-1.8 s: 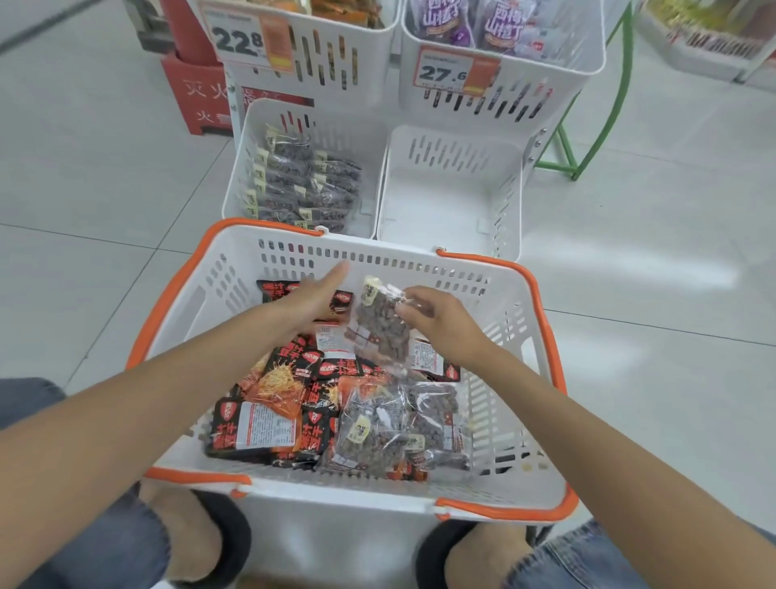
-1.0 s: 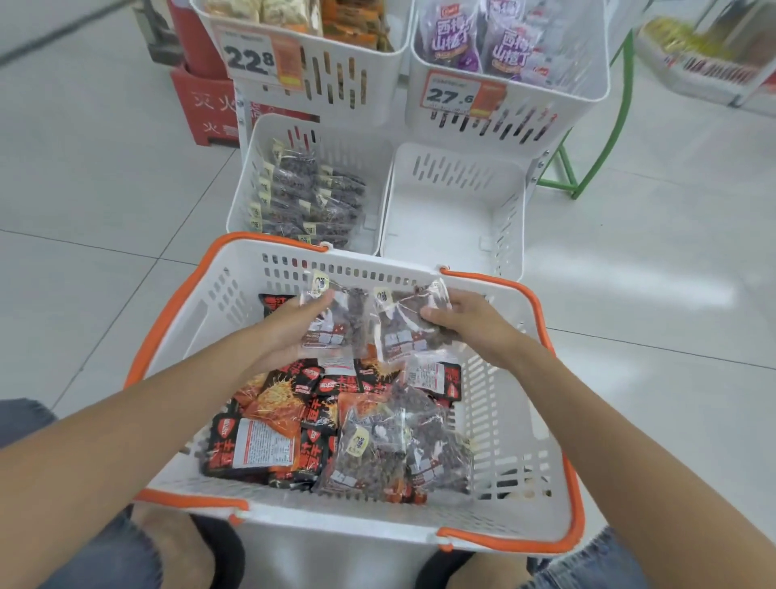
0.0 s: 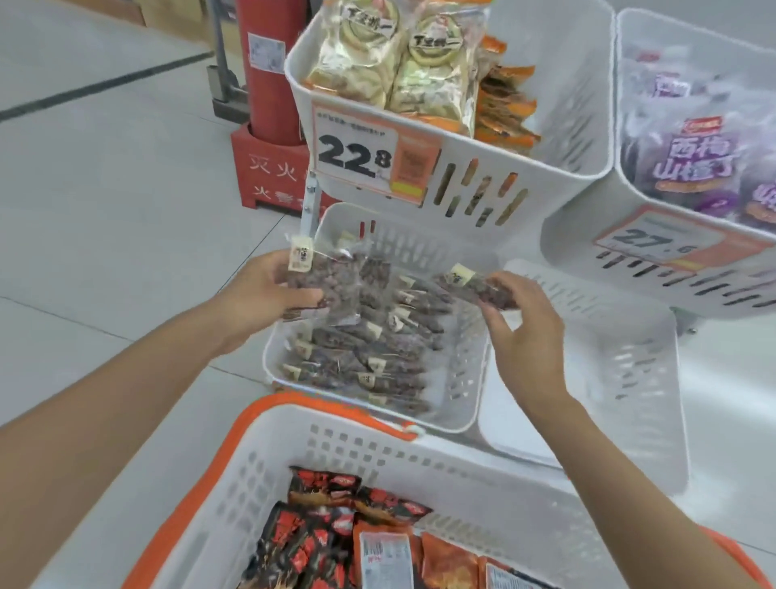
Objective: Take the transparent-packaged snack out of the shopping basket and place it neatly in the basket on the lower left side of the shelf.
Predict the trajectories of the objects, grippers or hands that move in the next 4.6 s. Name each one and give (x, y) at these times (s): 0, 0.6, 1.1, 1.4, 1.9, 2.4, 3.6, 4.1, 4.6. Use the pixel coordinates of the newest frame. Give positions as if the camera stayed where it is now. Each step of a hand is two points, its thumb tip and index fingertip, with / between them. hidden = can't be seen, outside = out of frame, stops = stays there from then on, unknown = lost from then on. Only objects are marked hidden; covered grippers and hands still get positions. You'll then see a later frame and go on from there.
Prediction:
clear packet of dark snacks: (475, 287) (423, 273) hidden hidden hidden (423, 274) stops
clear packet of dark snacks: (323, 281) (321, 297) (431, 300) (442, 302) (377, 246) (365, 256) stops
clear packet of dark snacks: hidden hidden hidden hidden hidden hidden outside outside (326, 586)
left hand: (319, 302)/(324, 272) (315, 306)/(312, 272) (383, 253)/(379, 232) (397, 282)/(379, 267) (359, 310)/(352, 279) (354, 290)/(356, 249) outside outside outside/(408, 578)
right hand: (483, 305)/(488, 280) (428, 278)/(426, 266) (433, 317)/(452, 278) (454, 314)/(460, 287) (378, 263)/(378, 236) (388, 282)/(411, 250) outside outside outside/(479, 582)

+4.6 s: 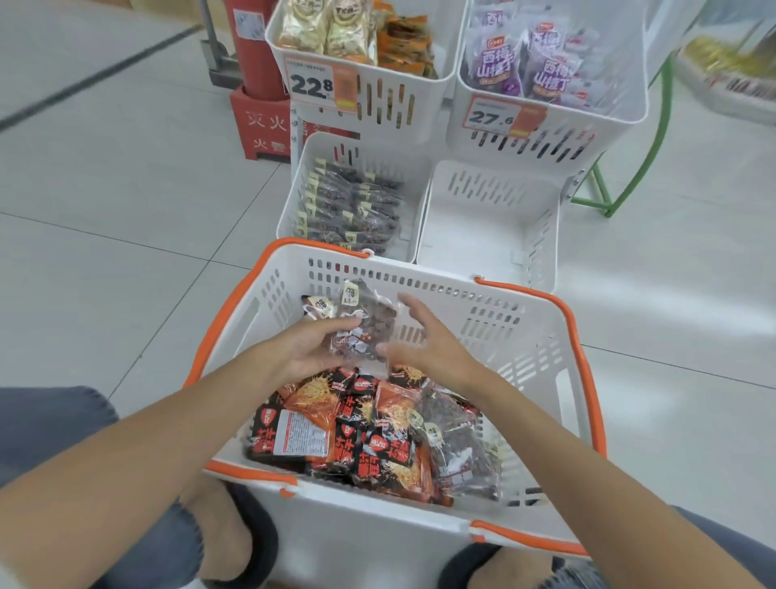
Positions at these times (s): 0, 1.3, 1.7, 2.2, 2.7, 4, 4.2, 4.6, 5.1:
clear packet of dark snacks: (320, 312) (330, 186) (327, 180) stops
clear packet of dark snacks: (365, 325) (326, 213) (326, 204) (322, 195) stops
clear packet of dark snacks: (446, 427) (446, 427) (446, 427) (439, 426) (388, 363) (347, 225) (341, 190) (318, 219) (320, 220)
clear packet of dark snacks: hidden hidden hidden hidden (443, 406) (359, 225) (348, 192) (323, 220) (316, 228)
left hand: (367, 326)/(365, 319) (310, 222)/(287, 184) (322, 210)/(311, 192) (391, 363)/(388, 348) (408, 371)/(385, 350) (360, 237)/(340, 215) (354, 189)/(323, 160) (315, 215)/(302, 191) (300, 214)/(300, 212)
right hand: (375, 347)/(394, 299) (326, 209)/(360, 185) (374, 216)/(383, 192) (444, 475)/(459, 418) (430, 361)/(442, 348) (361, 242)/(379, 229) (349, 198)/(368, 179) (328, 222)/(339, 211) (317, 231)/(337, 228)

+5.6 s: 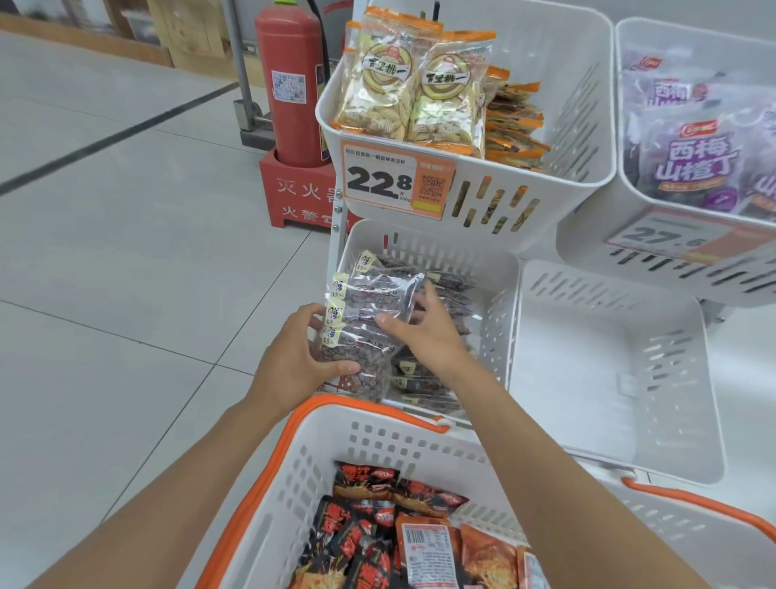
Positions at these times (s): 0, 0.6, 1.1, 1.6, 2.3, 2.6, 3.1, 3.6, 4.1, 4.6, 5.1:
clear packet of dark snacks: (364, 329) (368, 336) (359, 343) stops
clear packet of dark snacks: (359, 357) (365, 363) (433, 346) (434, 363) (447, 383) stops
clear packet of dark snacks: outside outside outside outside outside outside outside (414, 573) (421, 583) (371, 490) (363, 491)
black and orange snack packet: hidden hidden hidden outside outside outside outside outside (468, 497) (365, 481) (370, 496)
black and orange snack packet: hidden hidden hidden hidden hidden hidden hidden hidden outside (445, 584) outside
left hand: (362, 366)/(330, 307) (351, 316)/(338, 316) (342, 343)/(340, 323) (341, 336)/(311, 288) outside/(512, 560) outside (461, 584)/(434, 542) (391, 565)/(392, 525) outside/(421, 543) (366, 541)/(364, 513) (370, 546)/(355, 505)
right hand: (376, 311)/(427, 273) (372, 370)/(395, 359) (451, 355)/(470, 343) (444, 379)/(471, 328) outside outside outside outside outside outside/(456, 535) outside/(402, 580)

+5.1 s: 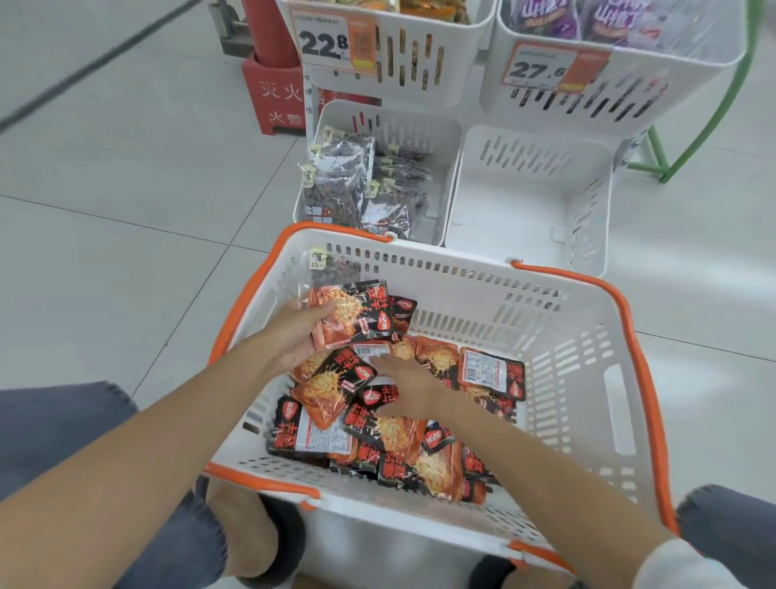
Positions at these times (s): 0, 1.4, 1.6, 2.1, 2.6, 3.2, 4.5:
clear packet of dark snacks: (331, 272) (434, 146) (414, 153) (419, 171) (439, 163) (385, 211) (392, 197)
black and orange snack packet: (350, 313) (474, 203) (519, 199) (475, 250) stops
black and orange snack packet: (376, 368) (484, 205) (528, 189) (474, 247) stops
left hand: (340, 310)/(333, 299) (435, 176)/(422, 163) (412, 166)/(381, 156) (412, 188)/(381, 179) (340, 165)/(346, 148) (353, 214)/(342, 188) (396, 220)/(387, 210)
right hand: (377, 413)/(373, 358) (506, 190)/(500, 197) (540, 183)/(537, 180) (472, 237)/(469, 239) (455, 173)/(461, 161) (385, 212)/(408, 205) (430, 236)/(440, 188)

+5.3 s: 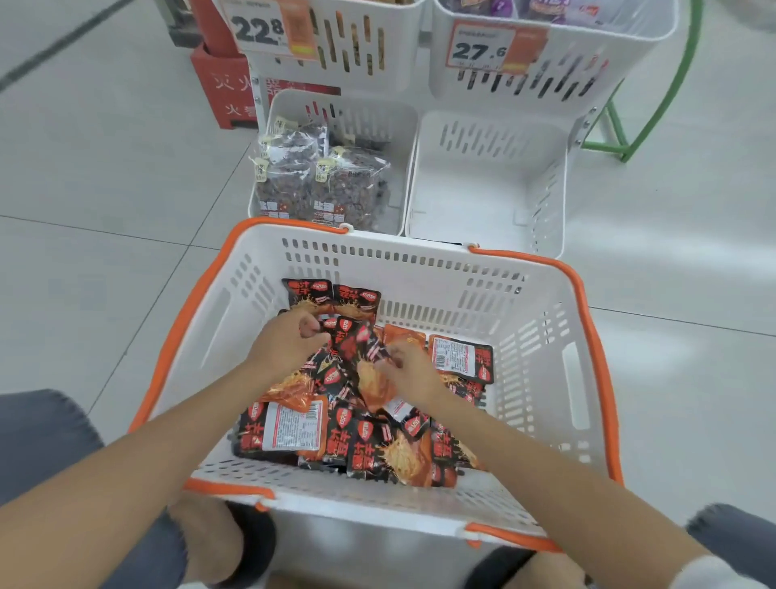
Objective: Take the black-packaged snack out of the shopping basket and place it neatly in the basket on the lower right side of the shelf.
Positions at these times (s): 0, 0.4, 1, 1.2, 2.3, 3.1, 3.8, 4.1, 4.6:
black and orange snack packet: (370, 364) (341, 329) (353, 295) (363, 263) (430, 240) (433, 228) stops
black and orange snack packet: (404, 341) (396, 354) (372, 300) (397, 269) (430, 235) (432, 224) stops
black and orange snack packet: hidden hidden hidden hidden hidden hidden (359, 335) (322, 326) (309, 317)
black and orange snack packet: hidden hidden (390, 391) (390, 391) (390, 391) (390, 391) (384, 387) (392, 412) (314, 342)
black and orange snack packet: (390, 452) (390, 452) (390, 452) (390, 452) (390, 452) (390, 452) (390, 452) (390, 452) (368, 445)
left hand: (330, 333)/(318, 329) (330, 339)/(324, 329) (385, 319)/(371, 286) (386, 266)/(368, 259) (410, 222)/(408, 193) (372, 302)/(374, 296) (359, 348)/(352, 341) (339, 334)/(308, 314) (342, 333)/(322, 315)
right hand: (378, 364)/(384, 368) (384, 386)/(393, 335) (390, 273)/(384, 289) (393, 281)/(392, 261) (434, 243)/(425, 234) (411, 371)/(418, 352) (383, 374)/(392, 344) (390, 387)/(396, 388) (362, 440)/(366, 424)

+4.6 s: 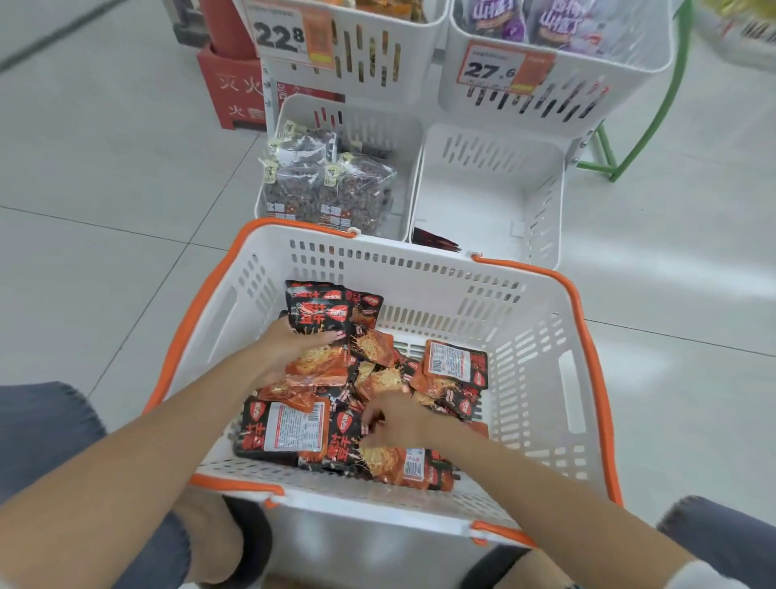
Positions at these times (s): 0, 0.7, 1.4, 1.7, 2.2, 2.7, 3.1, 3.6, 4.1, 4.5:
black and orange snack packet: (315, 318) (320, 313) (472, 165) (439, 229) (434, 232) (440, 224) stops
black and orange snack packet: (319, 344) (325, 330) (472, 171) (441, 225) stops
black and orange snack packet: (370, 447) (392, 364) (477, 166) (447, 213) stops
black and orange snack packet: hidden hidden (395, 368) (395, 368) (395, 368) (395, 368) (376, 384) (360, 336) (321, 329) (345, 321)
black and orange snack packet: hidden hidden hidden hidden hidden hidden hidden hidden (379, 336) (362, 314)
left hand: (349, 335)/(326, 318) (342, 312)/(331, 307) (469, 178)/(461, 150) (441, 229)/(438, 210) (424, 223)/(438, 205) (418, 219)/(425, 210) (330, 322)/(335, 310) (382, 354)/(381, 327) (320, 311)/(301, 311) (346, 284)/(358, 301)
right hand: (363, 442)/(366, 426) (396, 366)/(388, 352) (472, 193)/(478, 166) (440, 243)/(437, 240) (438, 234)/(436, 223) (449, 238)/(449, 219) (373, 410)/(387, 359) (384, 309)/(371, 325) (390, 337)/(395, 350) (375, 346)/(365, 313)

